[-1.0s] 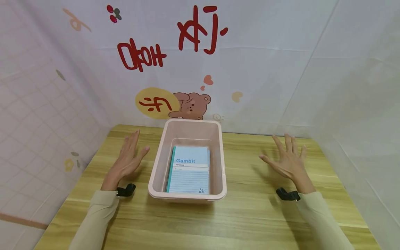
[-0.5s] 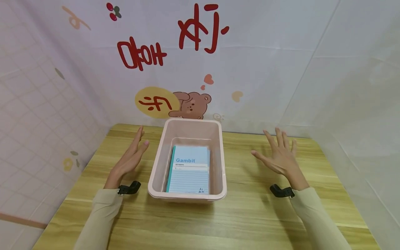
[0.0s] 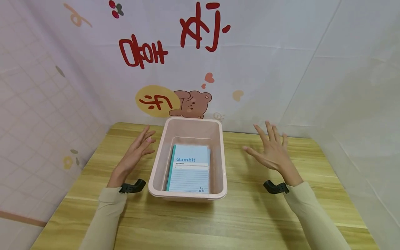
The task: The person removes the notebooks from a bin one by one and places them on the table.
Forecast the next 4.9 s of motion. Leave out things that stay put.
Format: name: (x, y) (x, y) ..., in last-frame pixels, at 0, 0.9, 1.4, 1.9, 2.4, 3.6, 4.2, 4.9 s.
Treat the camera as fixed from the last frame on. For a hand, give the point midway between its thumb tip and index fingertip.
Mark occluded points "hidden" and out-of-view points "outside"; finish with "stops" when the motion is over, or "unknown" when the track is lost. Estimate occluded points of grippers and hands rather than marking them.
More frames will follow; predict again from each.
left hand: (149, 131) (160, 138) stops

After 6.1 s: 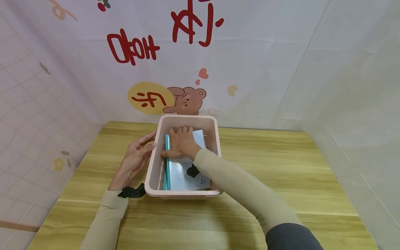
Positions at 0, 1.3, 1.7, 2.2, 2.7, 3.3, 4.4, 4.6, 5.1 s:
light blue Gambit notebook: (187, 160) (186, 145) (190, 135) (202, 121) (224, 116) (244, 127) (244, 147) (243, 147) (241, 148)
right hand: (166, 144) (166, 121) (170, 107) (180, 93) (208, 87) (233, 101) (229, 130) (227, 131) (226, 133)

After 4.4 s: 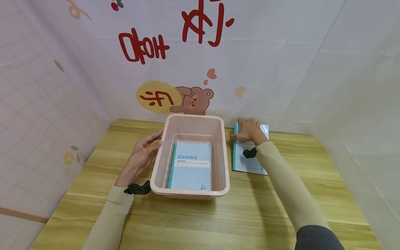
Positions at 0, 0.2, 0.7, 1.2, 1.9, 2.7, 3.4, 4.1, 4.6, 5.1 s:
right hand: (236, 131) (234, 132) (232, 133) (235, 131) (236, 119) (228, 107) (195, 112) (179, 131) (176, 138) (173, 145)

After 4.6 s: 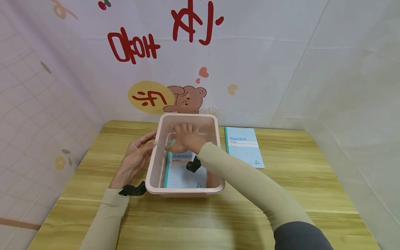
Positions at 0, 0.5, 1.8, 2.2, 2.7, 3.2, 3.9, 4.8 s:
light blue Gambit notebook: (186, 164) (186, 164) (186, 164) (188, 161) (187, 158) (186, 152) (185, 144) (194, 126)
right hand: (170, 138) (167, 145) (170, 146) (167, 144) (167, 139) (164, 128) (162, 120) (172, 99)

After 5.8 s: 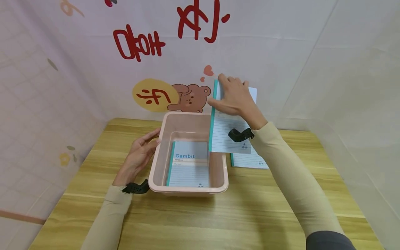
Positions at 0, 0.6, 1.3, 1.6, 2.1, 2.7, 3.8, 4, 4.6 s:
light blue Gambit notebook: (233, 118) (257, 127) (279, 134) (286, 137) (290, 144) (287, 148) (286, 152) stops
right hand: (214, 90) (242, 103) (262, 111) (268, 115) (272, 125) (267, 131) (260, 122) (256, 117) (241, 106)

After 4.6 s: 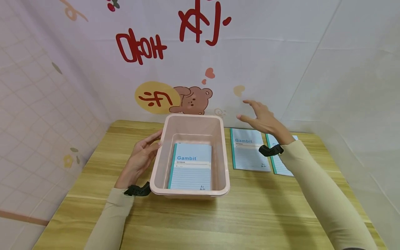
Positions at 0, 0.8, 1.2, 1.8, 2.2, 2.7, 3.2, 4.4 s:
right hand: (242, 108) (203, 111) (185, 120) (178, 132) (176, 143) (175, 147) (176, 149) (172, 148)

